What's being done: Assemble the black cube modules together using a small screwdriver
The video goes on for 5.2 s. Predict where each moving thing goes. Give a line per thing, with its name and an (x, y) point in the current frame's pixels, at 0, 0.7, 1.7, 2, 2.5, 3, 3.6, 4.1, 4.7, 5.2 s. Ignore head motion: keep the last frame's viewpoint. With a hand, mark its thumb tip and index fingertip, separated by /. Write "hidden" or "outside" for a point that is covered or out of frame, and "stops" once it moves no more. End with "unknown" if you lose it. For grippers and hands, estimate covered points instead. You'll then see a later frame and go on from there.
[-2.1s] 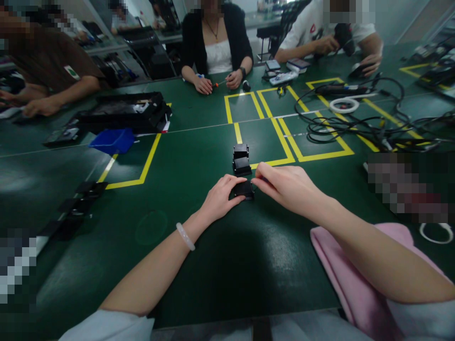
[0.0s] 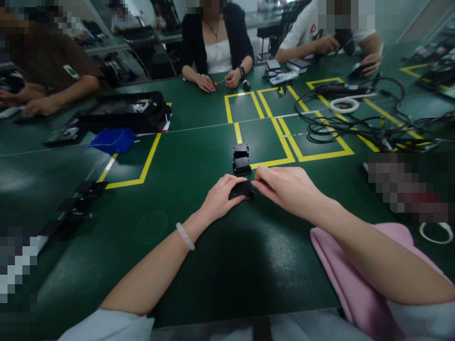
right hand: (257, 182)/(259, 181) (257, 181)/(258, 180) (258, 179)/(259, 177) (256, 180)/(258, 177) (256, 180)/(257, 178) (257, 179)/(258, 175) (259, 179)/(257, 172) (254, 181)/(257, 178) stops

